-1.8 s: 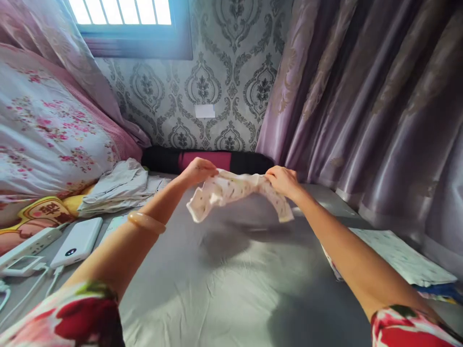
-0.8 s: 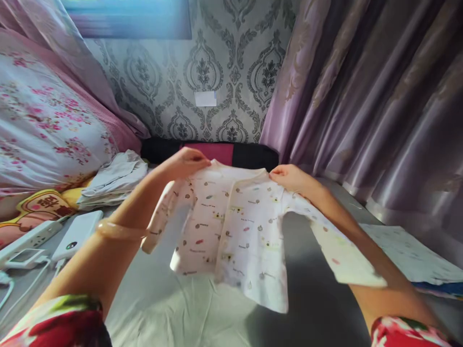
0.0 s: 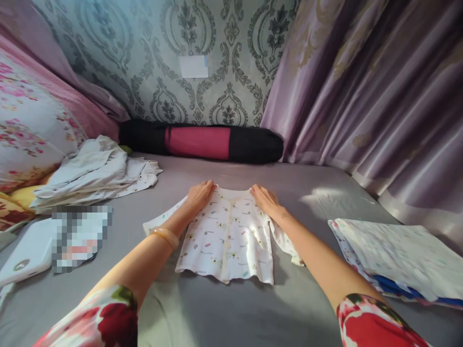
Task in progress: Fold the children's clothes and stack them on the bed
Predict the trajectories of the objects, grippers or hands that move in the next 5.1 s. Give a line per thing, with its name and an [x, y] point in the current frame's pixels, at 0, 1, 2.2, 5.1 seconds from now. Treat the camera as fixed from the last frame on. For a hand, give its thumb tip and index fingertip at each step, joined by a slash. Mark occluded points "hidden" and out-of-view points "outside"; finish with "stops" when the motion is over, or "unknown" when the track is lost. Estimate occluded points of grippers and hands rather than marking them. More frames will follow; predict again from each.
white patterned baby cardigan: [229, 234] [228, 210] [236, 215] [229, 213]
left hand: [215, 186]/[212, 189] [180, 196]/[175, 198] [250, 192]/[256, 188] [218, 182]/[219, 180]
right hand: [251, 191]/[251, 192] [279, 209]/[283, 211] [298, 182]/[297, 175] [243, 181]/[244, 174]

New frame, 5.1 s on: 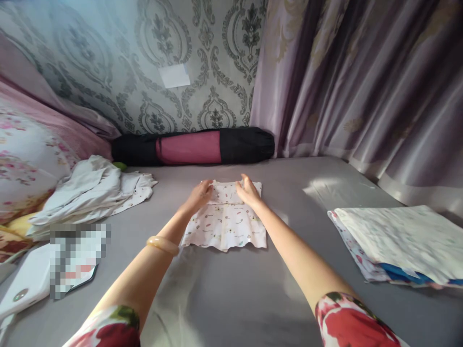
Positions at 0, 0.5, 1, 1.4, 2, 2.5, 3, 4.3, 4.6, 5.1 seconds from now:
white patterned baby cardigan: [226, 217] [226, 215] [225, 217] [225, 221] [227, 242] [227, 220] [230, 211] stops
left hand: [212, 187]/[214, 184] [191, 208]/[187, 208] [193, 235]/[187, 217] [187, 237]/[192, 235] [171, 277]/[182, 264] [188, 219]/[190, 223] [198, 206]/[197, 207] [196, 203]/[194, 203] [210, 208]/[213, 203] [226, 215]/[224, 202]
right hand: [236, 183]/[238, 175] [260, 200]/[259, 202] [256, 229]/[261, 214] [266, 234]/[260, 233] [293, 276]/[272, 262] [269, 212]/[270, 217] [264, 201]/[265, 204] [267, 200]/[266, 199] [246, 206]/[244, 197] [230, 217]/[227, 203]

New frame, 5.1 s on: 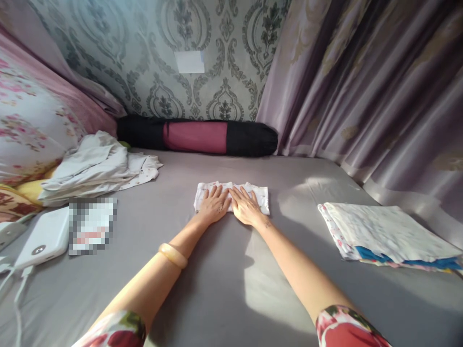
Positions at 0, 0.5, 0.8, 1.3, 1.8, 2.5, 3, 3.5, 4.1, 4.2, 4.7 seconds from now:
left hand: [229, 200]/[227, 189] [219, 197]/[212, 187] [216, 196]/[209, 186] [221, 195]/[215, 184] [225, 197]/[221, 187] [208, 187]/[211, 180] [199, 187]/[203, 179] [189, 185]/[191, 177] [199, 183]/[203, 176] [209, 188]/[214, 181] [222, 196]/[225, 189]
right hand: [233, 201]/[230, 190] [245, 198]/[250, 188] [251, 196]/[258, 188] [244, 196]/[248, 185] [241, 197]/[243, 186] [226, 196]/[229, 185] [219, 192]/[223, 184] [202, 192]/[206, 182] [211, 191]/[213, 180] [220, 194]/[221, 183] [230, 193]/[229, 184]

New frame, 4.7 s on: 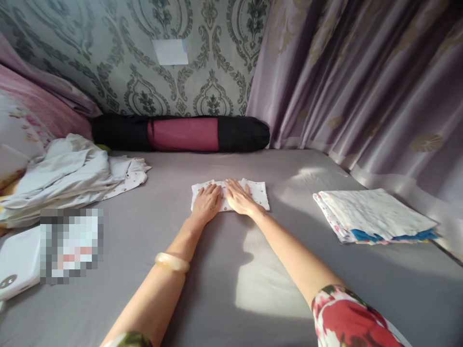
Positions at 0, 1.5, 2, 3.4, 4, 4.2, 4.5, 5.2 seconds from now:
white patterned baby cardigan: [227, 196] [233, 186] [235, 226] [230, 226] stops
left hand: [220, 195]/[222, 187] [204, 184]/[201, 180] [192, 238]/[201, 236] [233, 250]/[231, 213] [232, 246]/[229, 214] [229, 245]/[227, 213] unknown
right hand: [228, 191]/[226, 182] [261, 176]/[262, 171] [286, 233]/[269, 232] [232, 234]/[228, 214] [234, 234]/[229, 215] [238, 232]/[234, 212] [239, 232]/[237, 213] [254, 224]/[254, 205]

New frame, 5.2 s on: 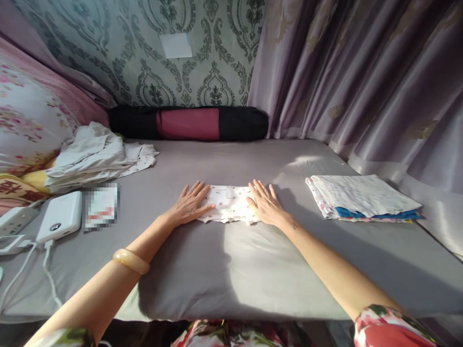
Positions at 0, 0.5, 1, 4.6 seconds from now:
white patterned baby cardigan: [229, 203] [229, 203] [229, 203] [377, 190]
left hand: [214, 207]/[211, 187] [208, 200]/[206, 185] [206, 199]/[205, 185] [364, 179]/[351, 182]
right hand: [246, 199]/[248, 185] [233, 200]/[233, 186] [222, 202]/[220, 188] [434, 178]/[428, 182]

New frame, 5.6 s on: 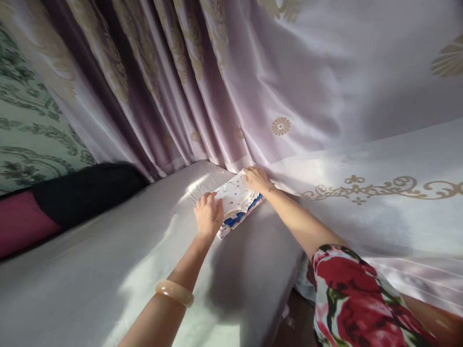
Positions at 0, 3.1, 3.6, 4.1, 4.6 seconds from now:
plain white baby shirt: hidden hidden outside outside [25, 279]

